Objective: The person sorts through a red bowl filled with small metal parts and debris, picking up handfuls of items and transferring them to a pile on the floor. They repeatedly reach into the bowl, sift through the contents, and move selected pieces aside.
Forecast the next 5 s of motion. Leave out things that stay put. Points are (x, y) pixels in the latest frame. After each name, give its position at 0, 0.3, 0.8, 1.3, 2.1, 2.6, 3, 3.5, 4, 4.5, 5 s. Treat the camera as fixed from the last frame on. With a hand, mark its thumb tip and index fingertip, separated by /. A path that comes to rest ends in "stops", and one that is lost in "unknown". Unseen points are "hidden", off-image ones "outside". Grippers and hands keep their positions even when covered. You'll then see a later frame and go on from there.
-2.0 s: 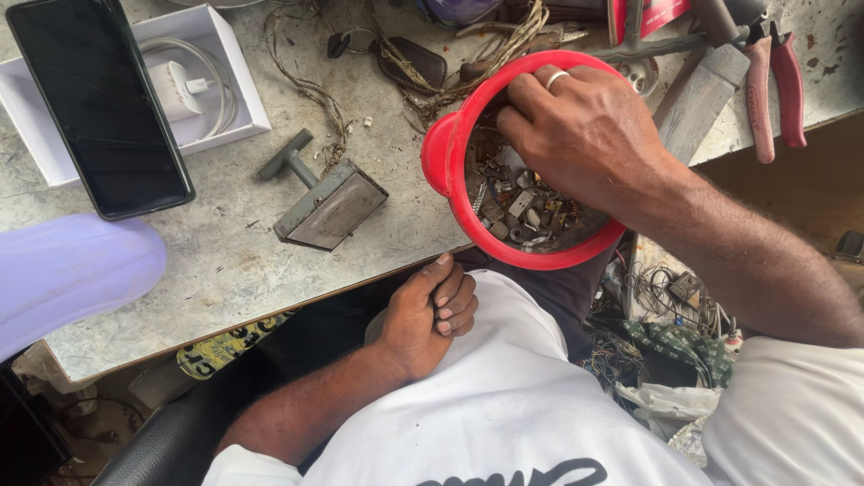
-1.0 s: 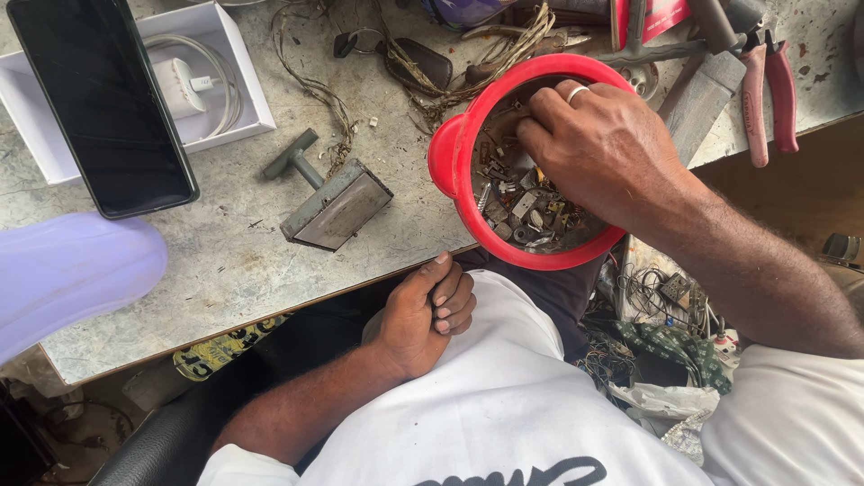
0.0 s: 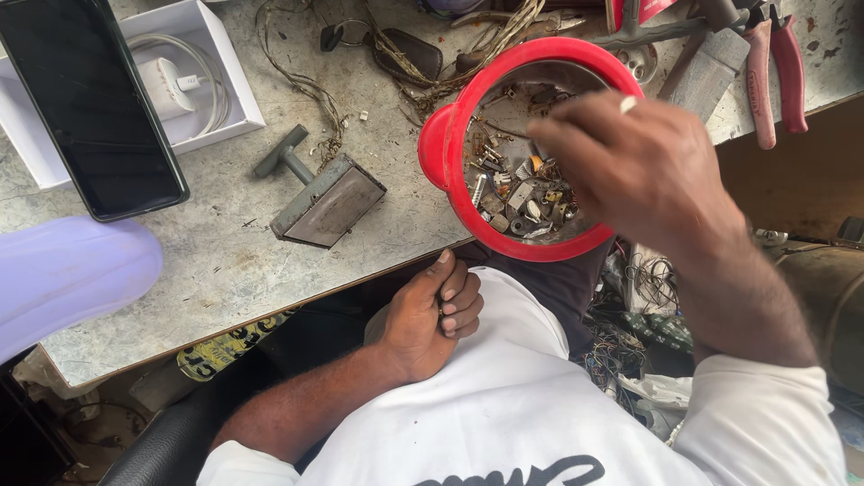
handful of small metal parts: (451, 309) (451, 312) (449, 317) (458, 319) (569, 321) (637, 322) (659, 300) (620, 323) hidden hidden hidden
left hand: (443, 249)/(444, 295) (447, 258)/(469, 283) (468, 283)/(478, 286) (477, 287)/(486, 292) (581, 296)/(614, 281) (661, 340)/(698, 302) (701, 434)/(744, 409) (543, 322)/(535, 328) (487, 275)/(490, 297) (549, 318)/(542, 321) (521, 326)/(507, 321)
right hand: (557, 152)/(531, 134) (539, 124)/(522, 109) (558, 186)/(563, 156) (668, 194)/(651, 177) (618, 285)/(601, 277) (652, 277)/(636, 252) (695, 285)/(690, 275) (642, 316)/(637, 309) (801, 192)/(768, 181) (825, 245)/(807, 240) (666, 222)/(647, 209)

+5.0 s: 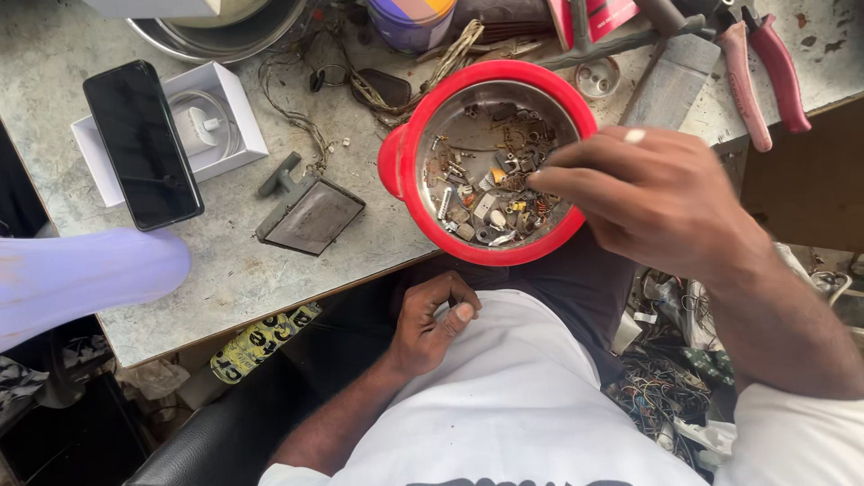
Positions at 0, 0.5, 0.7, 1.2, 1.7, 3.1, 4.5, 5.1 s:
left hand: (470, 309)/(473, 312) (436, 303)/(444, 306) (430, 297)/(455, 309) (437, 264)/(450, 292) (421, 265)/(434, 290) (437, 260)/(444, 293) (429, 262)/(440, 293) (433, 260)/(427, 307)
right hand: (586, 193)/(551, 179) (494, 179)/(472, 162) (533, 181)/(510, 158) (485, 200)/(449, 173) (489, 170)/(459, 159) (486, 170)/(453, 157) (466, 212)/(460, 182) (486, 154)/(464, 135)

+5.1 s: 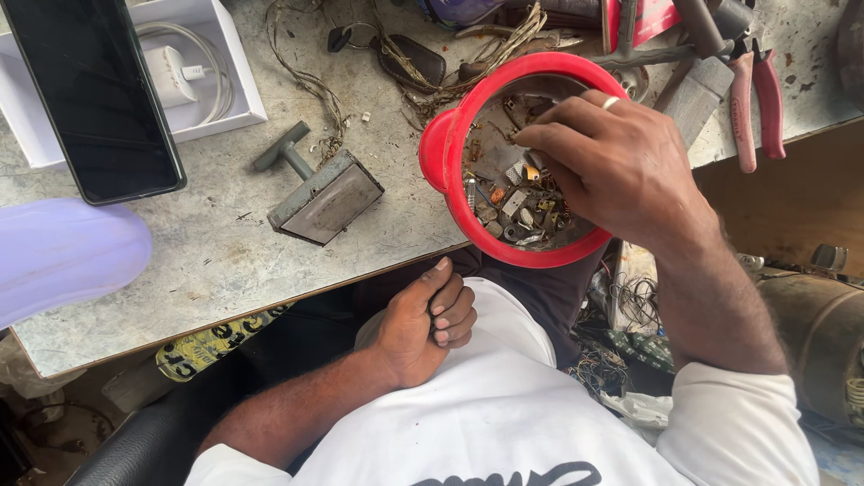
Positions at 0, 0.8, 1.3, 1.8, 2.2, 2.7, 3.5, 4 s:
left hand: (443, 258)/(432, 307) (440, 262)/(441, 300) (440, 261)/(443, 299) (443, 263)/(454, 297) (455, 266)/(450, 312) (452, 266)/(438, 315) stops
right hand: (538, 164)/(525, 141) (516, 182)/(500, 155) (534, 208)/(512, 177) (544, 214)/(556, 203) (541, 231)/(535, 212) (553, 192)/(536, 168) (573, 163)/(556, 138) (527, 205)/(486, 162)

